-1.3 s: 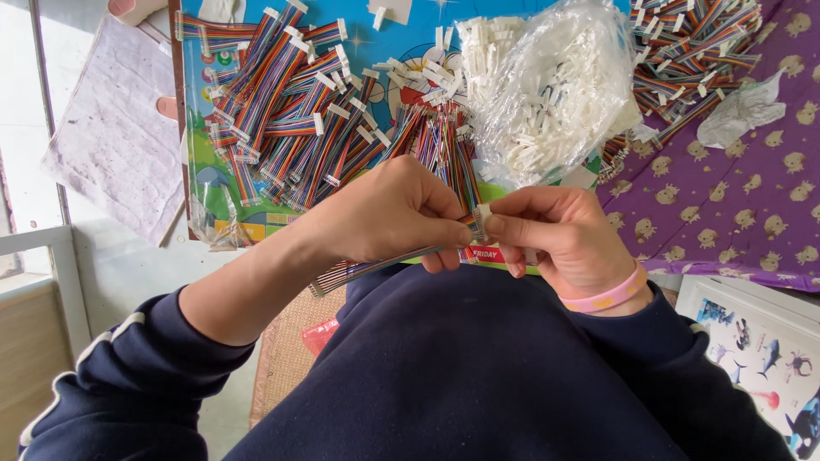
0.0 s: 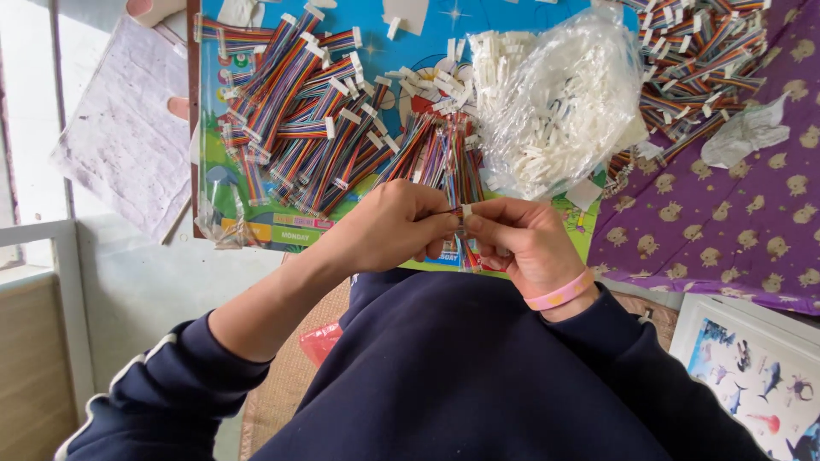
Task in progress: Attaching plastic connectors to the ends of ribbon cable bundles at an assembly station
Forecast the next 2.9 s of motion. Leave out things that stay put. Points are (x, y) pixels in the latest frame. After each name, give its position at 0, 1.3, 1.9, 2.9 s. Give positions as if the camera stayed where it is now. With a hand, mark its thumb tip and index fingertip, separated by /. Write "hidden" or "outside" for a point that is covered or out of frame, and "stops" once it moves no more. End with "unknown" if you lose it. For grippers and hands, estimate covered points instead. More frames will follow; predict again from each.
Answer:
multicolored ribbon cable: (455, 223) (479, 148) (467, 134) (444, 234)
left hand: (448, 222)/(443, 243) (463, 186)/(452, 193) (463, 193)/(465, 201) (508, 188)/(495, 215)
right hand: (469, 225)/(466, 215) (433, 220)/(428, 227) (463, 207)/(465, 219) (506, 156)/(487, 164)

